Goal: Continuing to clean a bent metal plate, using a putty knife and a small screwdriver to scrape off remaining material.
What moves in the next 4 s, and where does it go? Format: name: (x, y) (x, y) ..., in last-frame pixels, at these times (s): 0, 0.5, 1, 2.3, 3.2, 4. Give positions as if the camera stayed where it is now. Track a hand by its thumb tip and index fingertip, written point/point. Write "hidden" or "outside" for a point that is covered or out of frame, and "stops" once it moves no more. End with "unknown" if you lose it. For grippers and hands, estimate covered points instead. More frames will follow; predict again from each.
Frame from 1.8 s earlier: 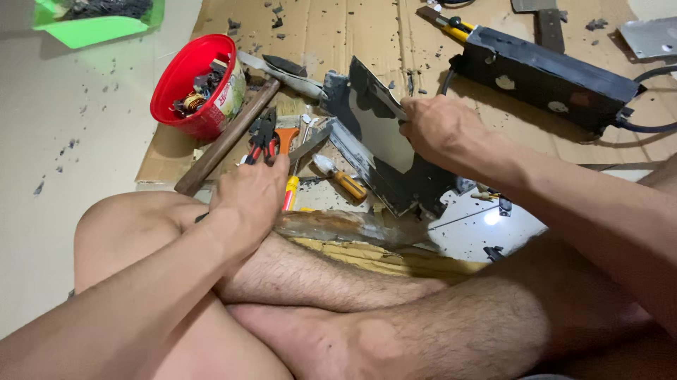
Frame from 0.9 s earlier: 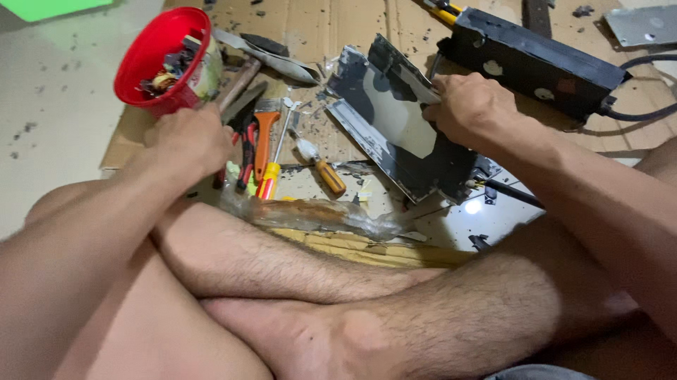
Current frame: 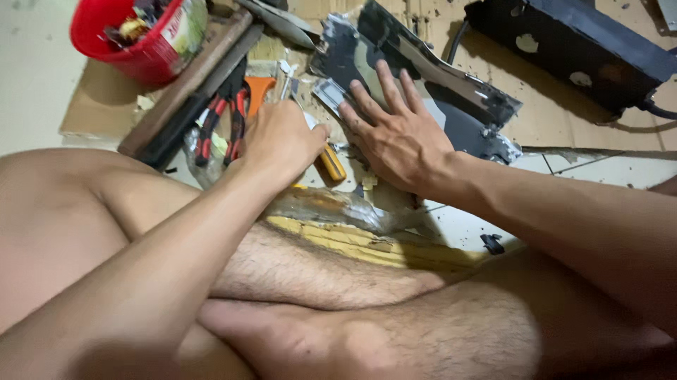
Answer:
small amber-handled scraper: (326, 155) (289, 123) (299, 117) hidden (315, 107) (312, 104)
left hand: (333, 130)/(303, 153) (283, 129)/(293, 115) (302, 120)/(299, 109) (310, 114)/(312, 127) (313, 114)/(315, 130) (307, 116)/(317, 118)
right hand: (357, 139)/(337, 103) (365, 158)/(341, 125) (345, 148)/(324, 115) stops

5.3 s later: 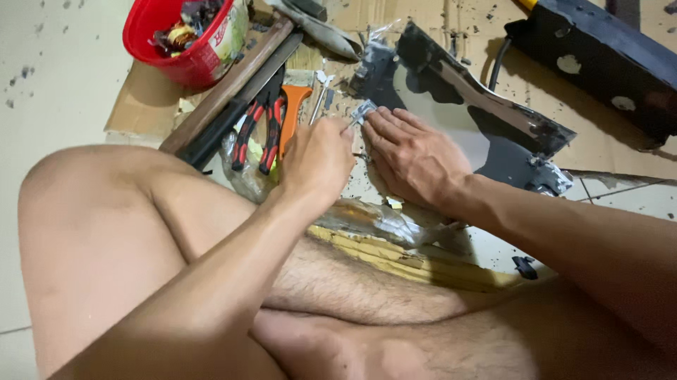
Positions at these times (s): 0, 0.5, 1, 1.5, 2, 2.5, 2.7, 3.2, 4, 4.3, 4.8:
left hand: (349, 142)/(357, 154) (353, 142)/(354, 152) (344, 147)/(347, 156) (340, 158)/(349, 157) (328, 147)/(333, 158) (332, 148)/(333, 152) (344, 153)/(348, 161) (359, 160)/(366, 166) (353, 145)/(360, 154) (343, 153)/(347, 148) (335, 149)/(342, 139)
right hand: (376, 160)/(361, 127) (372, 158)/(359, 127) (372, 160)/(360, 128) (373, 159)/(361, 128) (371, 156)/(377, 146) (372, 151)/(384, 152) (371, 153)/(383, 155) (372, 153)/(390, 159) (373, 153)/(387, 159) stops

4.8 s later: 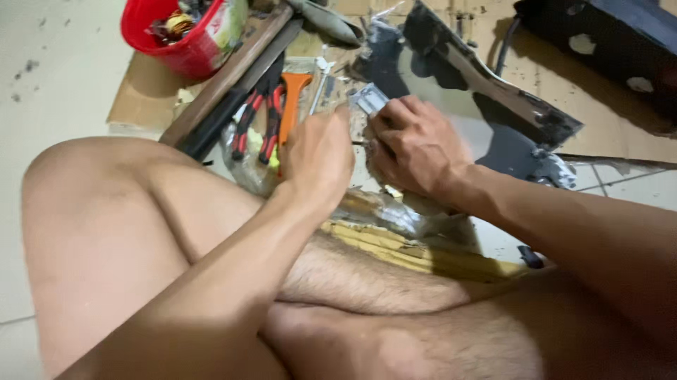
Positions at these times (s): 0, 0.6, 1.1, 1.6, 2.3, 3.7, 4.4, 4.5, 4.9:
left hand: (336, 137)/(343, 127) (336, 129)/(346, 128) (324, 131)/(335, 132) (331, 119)/(335, 133) (336, 126)/(342, 135) (346, 121)/(354, 135) (352, 115)/(356, 125) (345, 115)/(351, 126) (361, 108)/(364, 119)

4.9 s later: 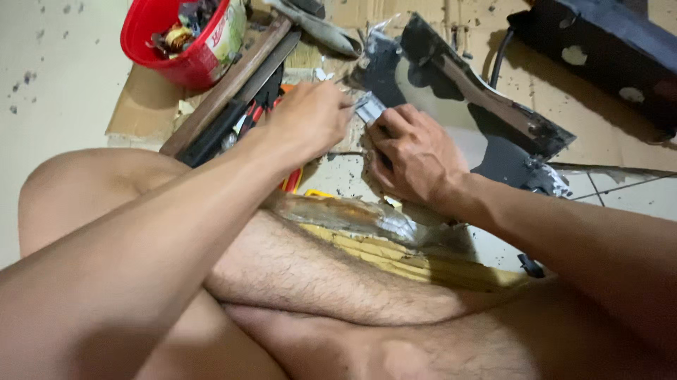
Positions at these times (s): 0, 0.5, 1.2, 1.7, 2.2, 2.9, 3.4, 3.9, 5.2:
bent metal plate with dark coating: (457, 116) (454, 117) (472, 129) (470, 123) (472, 122) (474, 128) (476, 127) (475, 127) (460, 129)
small amber-handled scraper: (355, 104) (339, 109) (331, 168) (336, 133) hidden hidden hidden hidden (385, 178)
orange-handled paintbrush: (292, 84) (292, 84) (292, 84) (292, 84) (292, 84) (292, 84) (292, 84) (292, 84) (303, 101)
left hand: (359, 118)/(362, 128) (347, 115)/(355, 124) (350, 164)/(362, 160) (342, 156)/(355, 152) (348, 154)/(358, 158) (343, 166)/(353, 174) (348, 161)/(358, 160) (344, 158)/(357, 161) (298, 115)/(273, 124)
right hand: (370, 152)/(383, 154) (370, 152)/(378, 145) (393, 157)/(386, 141) (388, 164)/(379, 135) (387, 162)/(401, 160) (384, 163)/(395, 157) (386, 162)/(397, 156) (381, 160)/(401, 159) (505, 112)/(519, 115)

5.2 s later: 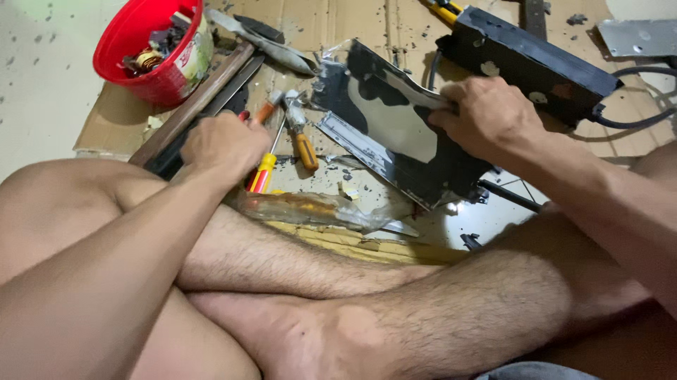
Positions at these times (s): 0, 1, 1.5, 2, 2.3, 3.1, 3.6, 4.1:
bent metal plate with dark coating: (400, 129) (398, 117) (396, 117) (398, 115) (397, 113) (393, 116) (390, 119) (395, 108)
orange-handled paintbrush: (263, 113) (407, 173) (350, 141) (367, 149) (320, 108) (338, 98) (234, 115) (234, 115)
left hand: (258, 123)/(237, 134) (379, 185)/(372, 198) (315, 161)/(333, 151) (333, 149)/(331, 165) (307, 108)/(290, 128) (315, 110)/(323, 104) (284, 181)/(263, 156) (296, 195)/(305, 184)
right hand: (433, 112)/(446, 114) (432, 100)/(444, 107) (430, 103)/(441, 104) (437, 101)/(443, 109) (428, 99)/(439, 103) (431, 100)/(434, 99) (423, 105)/(438, 108) (435, 95)/(444, 100)

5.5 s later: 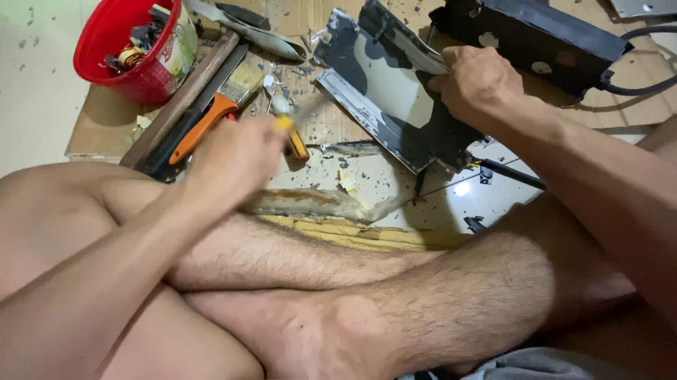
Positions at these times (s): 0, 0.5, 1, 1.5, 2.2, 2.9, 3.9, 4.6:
bent metal plate with dark coating: (394, 91) (392, 88) (394, 89) (391, 113) stops
yellow-handled knife: (290, 120) (293, 121) (295, 126) (283, 108) (289, 131) (301, 141) (286, 139) (286, 147)
left hand: (279, 139)/(274, 157) (286, 124)/(279, 153) (289, 136)/(289, 155) (291, 122)/(289, 145) (294, 142)/(290, 158) (310, 153)/(297, 165) (281, 153)/(271, 171) (287, 157)/(272, 169)
right hand: (435, 79)/(444, 72) (433, 75)/(446, 84) (448, 76)/(438, 61) (368, 155)/(381, 149) (338, 145)/(327, 120) (354, 161)/(344, 143) (357, 163)/(345, 146) (353, 169)/(349, 157)

